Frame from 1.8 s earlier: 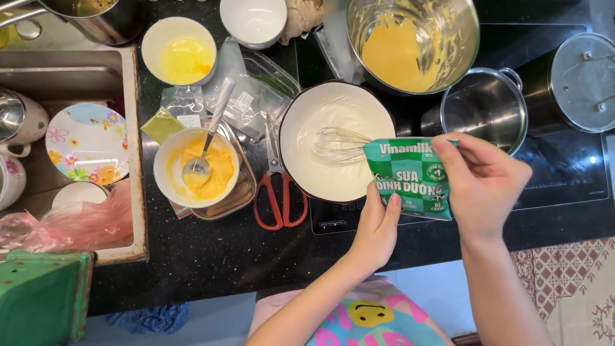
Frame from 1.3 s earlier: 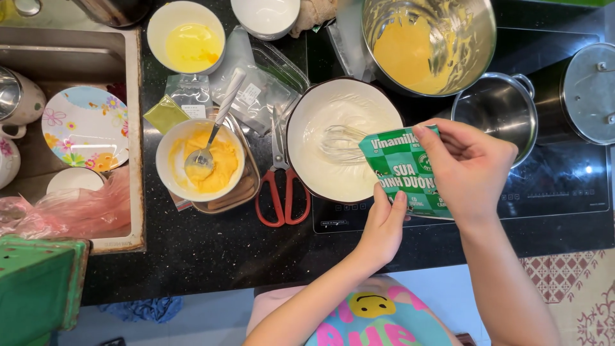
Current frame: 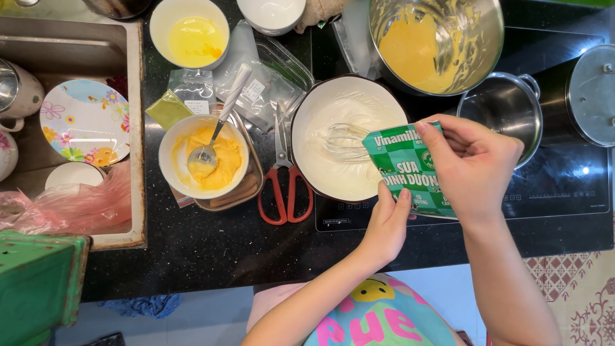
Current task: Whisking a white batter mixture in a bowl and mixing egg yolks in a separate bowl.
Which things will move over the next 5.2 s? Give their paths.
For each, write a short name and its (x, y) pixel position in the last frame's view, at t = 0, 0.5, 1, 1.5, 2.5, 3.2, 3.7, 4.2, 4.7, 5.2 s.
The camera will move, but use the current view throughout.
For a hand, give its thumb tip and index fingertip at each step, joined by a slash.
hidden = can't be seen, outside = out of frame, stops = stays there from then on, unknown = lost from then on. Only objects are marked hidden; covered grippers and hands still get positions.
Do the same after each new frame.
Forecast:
green Vinamilk milk pouch: (409, 169) (417, 168) (379, 171) (278, 168) (259, 165) (251, 165) (342, 172) (425, 194) (421, 191) (410, 154)
left hand: (406, 190)/(405, 178) (395, 183)/(397, 170) (349, 192)/(350, 169) (273, 193)/(275, 167) (271, 184)/(282, 169) (257, 185)/(261, 162) (322, 194)/(322, 169) (410, 208)/(410, 193) (403, 206)/(402, 197) (373, 177)/(360, 153)
right hand: (423, 125)/(426, 117) (451, 131)/(457, 127) (430, 138)/(433, 136) (275, 122)/(282, 118) (230, 123)/(233, 118) (223, 122)/(228, 112) (376, 128)/(383, 123) (456, 158)/(463, 151) (449, 155)/(457, 148) (474, 131)/(477, 124)

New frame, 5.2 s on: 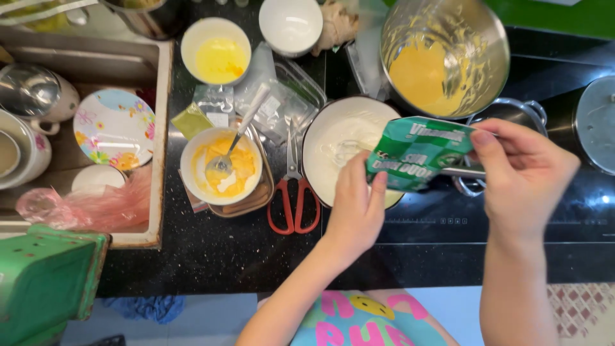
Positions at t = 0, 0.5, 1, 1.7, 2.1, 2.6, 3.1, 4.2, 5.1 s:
green Vinamilk milk pouch: (418, 154) (371, 0) outside outside outside outside outside outside outside
metal balloon whisk: (354, 152) (354, 152) (354, 152) (354, 152) (354, 152) (354, 152) (354, 152) (354, 152) (425, 150)
left hand: (382, 175)/(371, 153) (335, 90)/(308, 56) (330, 86)/(315, 59) (324, 90)/(313, 67) (325, 93)/(314, 70) (324, 94)/(313, 71) (322, 95)/(311, 72) (330, 132)/(320, 105) (304, 156)/(300, 123)
right hand: (478, 132)/(481, 125) outside outside outside outside outside outside (377, 112)/(365, 121) (419, 151)/(416, 154)

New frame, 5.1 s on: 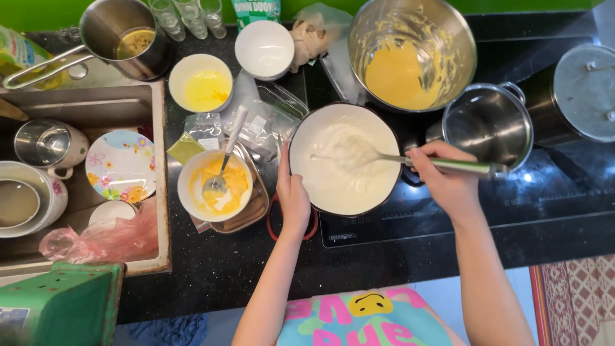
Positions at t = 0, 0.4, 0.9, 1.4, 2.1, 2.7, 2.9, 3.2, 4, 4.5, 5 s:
metal balloon whisk: (404, 160) (392, 171) (414, 176) (387, 185) (395, 189) (391, 189) (408, 167) (409, 168) (375, 157) (422, 156) (408, 188)
right hand: (405, 157)/(404, 159) (394, 172)/(398, 178) (410, 172)/(409, 179) (386, 180)/(387, 184) (402, 176)/(398, 181) (397, 179)/(396, 184) (403, 165)/(401, 172) (405, 163)/(403, 168) (367, 164)/(361, 159) (418, 135)/(411, 148) (422, 168)/(411, 188)

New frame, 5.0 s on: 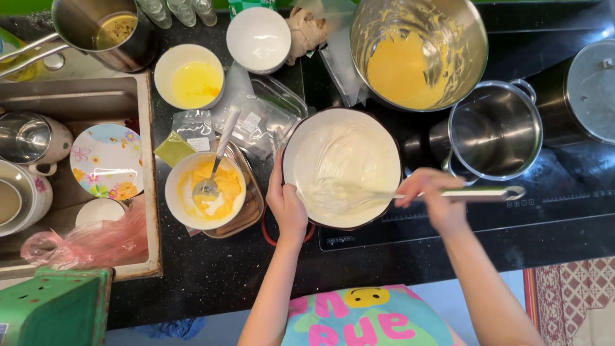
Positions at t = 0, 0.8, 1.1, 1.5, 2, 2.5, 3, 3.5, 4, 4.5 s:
metal balloon whisk: (406, 196) (414, 196) (428, 190) (412, 168) (401, 183) (406, 175) (442, 199) (409, 156) (401, 175) (401, 147)
left hand: (287, 183)/(282, 150) (288, 185)/(281, 149) (287, 184)/(278, 151) (288, 184)/(281, 151) (287, 188)/(278, 153) (287, 188)/(279, 153) (288, 187)/(281, 153) (297, 177)/(287, 152) (296, 176)/(291, 146) (279, 171)/(280, 137)
right hand: (421, 175)/(409, 195) (411, 182)/(404, 198) (418, 177)/(409, 190) (406, 165)/(398, 179) (403, 169)/(397, 181) (404, 159)/(398, 171) (438, 184)/(427, 200) (441, 168)/(438, 152) (414, 197)/(410, 166) (417, 159)/(413, 142)

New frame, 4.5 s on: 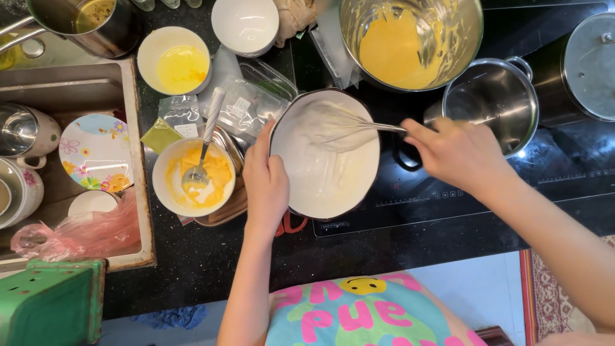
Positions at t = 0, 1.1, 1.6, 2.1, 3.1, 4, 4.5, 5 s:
metal balloon whisk: (394, 129) (383, 196) (390, 198) (396, 169) (372, 187) (371, 194) (364, 171) (363, 192)
dark-rimmed white bowl of white batter: (325, 154) (323, 148) (330, 148) (324, 143) (319, 144) (315, 149) (315, 152) (310, 150)
left hand: (270, 156)/(271, 121) (268, 156)/(268, 120) (276, 158)/(275, 122) (272, 155)/(269, 118) (266, 158)/(262, 123) (262, 162)/(256, 126) stops
right hand: (410, 141)/(407, 124) (429, 231)/(401, 196) (409, 221)/(398, 200) (413, 192)/(410, 178) (393, 210)/(386, 209) (390, 208)/(382, 198) (388, 199)/(376, 179) (384, 217)/(388, 223)

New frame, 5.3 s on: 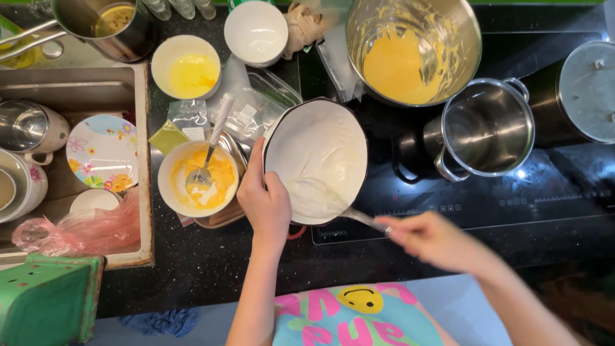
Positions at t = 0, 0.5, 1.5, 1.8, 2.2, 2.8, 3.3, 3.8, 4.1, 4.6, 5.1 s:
metal balloon whisk: (361, 217) (367, 207) (363, 208) (363, 207) (368, 193) (365, 220) (362, 217) (366, 210) (362, 194) (356, 216) (363, 213)
left hand: (266, 174)/(261, 139) (269, 173)/(264, 139) (268, 174)/(265, 138) (269, 169)/(265, 135) (269, 168)/(265, 134) (276, 167)/(274, 133) (272, 167)/(269, 131) (270, 169)/(266, 135) (271, 166)/(268, 131) (272, 166)/(266, 130) (274, 167)/(271, 132)
right hand: (391, 234)/(377, 229) (394, 225)/(383, 215) (383, 227)/(374, 211) (383, 228)/(376, 211) (387, 220)/(381, 216) (399, 241)/(393, 242) (392, 234)/(383, 230) (393, 224)/(392, 237) (383, 221)/(388, 231) (381, 235)/(367, 221) (395, 230)/(377, 217)

